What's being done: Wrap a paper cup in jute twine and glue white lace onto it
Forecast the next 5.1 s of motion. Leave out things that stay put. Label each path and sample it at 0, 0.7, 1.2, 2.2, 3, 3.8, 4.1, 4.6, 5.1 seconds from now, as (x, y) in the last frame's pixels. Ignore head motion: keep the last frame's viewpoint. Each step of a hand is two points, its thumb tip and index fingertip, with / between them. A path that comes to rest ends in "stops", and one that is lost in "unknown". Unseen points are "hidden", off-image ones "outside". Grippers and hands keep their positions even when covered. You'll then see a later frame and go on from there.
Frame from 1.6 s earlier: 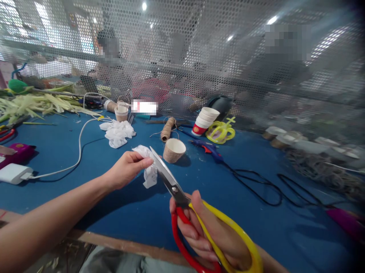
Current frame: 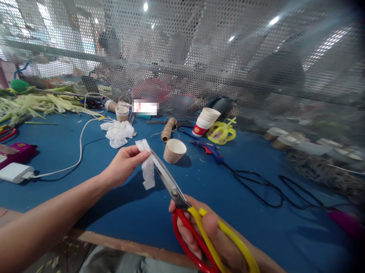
red and yellow handled scissors: (185, 207) (187, 207) (186, 209) (182, 204) (181, 201) (188, 209) (191, 211) (205, 187) (217, 198)
white lace strip: (147, 165) (146, 166) (145, 165) (148, 167) (145, 167) (147, 171) (148, 174) (147, 171) (139, 153)
left hand: (153, 153)/(152, 155) (154, 155)/(154, 155) (153, 153)/(153, 151) (155, 159)/(155, 158) (154, 153)/(152, 158) (155, 157)/(153, 162) (156, 161)/(153, 166) (155, 157)/(154, 161) (142, 132)/(141, 135)
right hand: (213, 216)/(171, 210) (210, 201)/(174, 210) (210, 204)/(171, 211) (187, 187)/(167, 206) (198, 194)/(167, 204) (189, 196)/(171, 210) (198, 201)/(171, 205) (187, 189)/(192, 183) (224, 201)/(215, 190)

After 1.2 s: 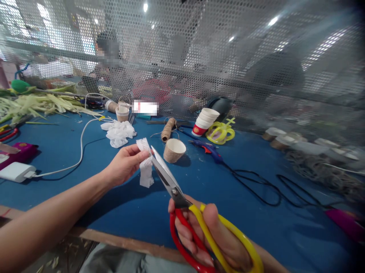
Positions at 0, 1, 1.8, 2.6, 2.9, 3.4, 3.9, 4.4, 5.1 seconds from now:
red and yellow handled scissors: (185, 206) (182, 202) (181, 198) (188, 206) (190, 207) (204, 185) (216, 197) (224, 202) (224, 202)
white lace strip: (145, 164) (147, 166) (144, 165) (150, 173) (152, 176) (150, 174) (142, 155) (133, 131) (142, 160)
left hand: (154, 152)/(153, 151) (156, 158)/(155, 157) (154, 152)/(153, 157) (155, 157)/(153, 161) (156, 161)/(153, 166) (155, 157)/(154, 160) (143, 132)/(142, 135) (139, 121)/(134, 123) (137, 130)/(133, 132)
right hand: (209, 202)/(170, 209) (186, 185)/(167, 204) (197, 191)/(167, 202) (188, 194)/(171, 208) (198, 198)/(171, 203) (187, 188)/(192, 182) (223, 200)/(214, 189) (163, 158)/(161, 148) (157, 134)/(161, 138)

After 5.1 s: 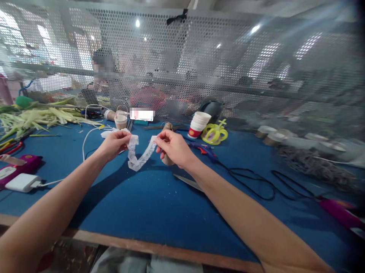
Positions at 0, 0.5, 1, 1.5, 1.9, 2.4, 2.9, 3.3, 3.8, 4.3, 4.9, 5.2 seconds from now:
white lace strip: (140, 162) (164, 166) (158, 168) (160, 182) (157, 184) (150, 184) (157, 185) stops
twine-wrapped paper cup: (167, 158) (167, 158) (167, 158) (167, 158) (167, 158) (167, 158) (167, 158) (163, 154) (156, 157) (158, 159) (157, 161) (156, 163)
blue hot glue gun: (205, 149) (205, 149) (205, 149) (205, 149) (205, 149) (205, 149) (205, 149) (205, 149) (206, 150) (207, 138) (206, 158) (207, 158)
left hand: (136, 136)/(131, 139) (133, 137)/(133, 132) (158, 171)/(160, 167) (162, 178)/(154, 186) (141, 182)/(134, 181) (124, 176)/(126, 173) (137, 166)/(136, 162) (162, 168)/(155, 144) (162, 164)/(153, 153) (158, 157)/(154, 155) (154, 148)/(157, 159) (154, 148)/(162, 157)
right hand: (154, 139)/(157, 142) (170, 142)/(174, 146) (177, 160)/(186, 163) (156, 197)/(153, 177) (166, 192)/(173, 191) (172, 189)/(174, 197) (174, 164)/(183, 142) (161, 151)/(170, 137) (205, 141)/(204, 140) (207, 148)/(205, 145) (196, 171)/(194, 170) (196, 169)/(197, 176)

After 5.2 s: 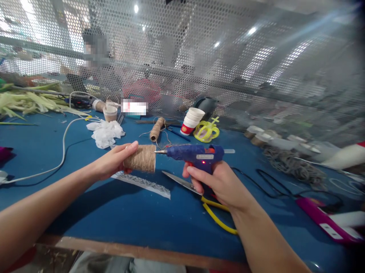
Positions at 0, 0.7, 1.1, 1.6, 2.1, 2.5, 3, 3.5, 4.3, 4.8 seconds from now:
right hand: (185, 167)/(185, 174) (186, 168)/(187, 176) (184, 169)/(188, 181) (184, 169)/(189, 181) (183, 167)/(188, 181) (183, 168)/(187, 181) (182, 170)/(184, 182) (184, 169)/(185, 181) (184, 170)/(192, 185) (185, 168)/(195, 186)

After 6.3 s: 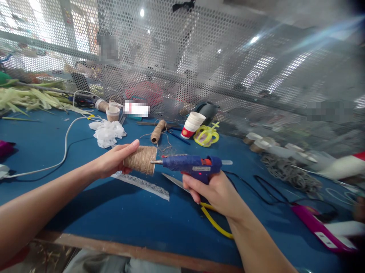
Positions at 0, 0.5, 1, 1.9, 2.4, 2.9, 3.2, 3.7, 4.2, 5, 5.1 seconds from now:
blue hot glue gun: (193, 165) (197, 160) (196, 163) (200, 160) (199, 162) (198, 160) (197, 163) (198, 163) (199, 159) (199, 165) (198, 166)
left hand: (140, 142)/(150, 154) (143, 144)/(150, 158) (142, 143)/(151, 158) (142, 145)/(138, 160) (140, 144)/(137, 158) (141, 147)/(138, 160) (140, 145)/(136, 159) (141, 147)/(140, 159) (143, 152)/(144, 157) (141, 144)/(145, 158) (141, 142)/(148, 157)
right hand: (182, 175)/(187, 189) (184, 168)/(188, 181) (183, 172)/(189, 186) (186, 169)/(192, 183) (187, 171)/(197, 191) (185, 169)/(194, 186) (184, 172)/(192, 188) (184, 171)/(192, 188) (185, 168)/(193, 184) (184, 174)/(190, 187) (184, 175)/(191, 189)

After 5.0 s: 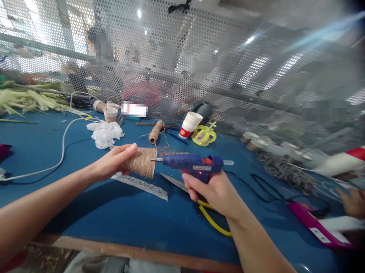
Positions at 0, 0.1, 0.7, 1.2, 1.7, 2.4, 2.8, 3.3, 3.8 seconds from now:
white lace strip: (139, 184) (139, 184) (139, 184) (139, 184) (139, 184) (139, 184) (139, 184) (139, 184) (149, 191)
twine-wrapped paper cup: (141, 162) (141, 161) (139, 158) (141, 162) (141, 160) (142, 156) (141, 154) (141, 157) (141, 157)
blue hot glue gun: (194, 164) (193, 165) (191, 167) (191, 163) (194, 163) (195, 146) (193, 151) (191, 159) (191, 159)
left hand: (138, 144)/(143, 158) (138, 142)/(146, 157) (136, 139)/(145, 155) (138, 146)/(137, 159) (136, 144)/(140, 156) (143, 159)/(139, 151) (142, 164)/(141, 150) (129, 164)/(124, 160) (137, 198)/(139, 199)
right hand: (181, 173)/(188, 186) (181, 174)/(188, 188) (180, 176)/(186, 189) (180, 172)/(185, 188) (180, 173)/(186, 187) (188, 153)/(189, 155) (188, 155)/(189, 153) (178, 168)/(180, 172) (163, 192)/(162, 196)

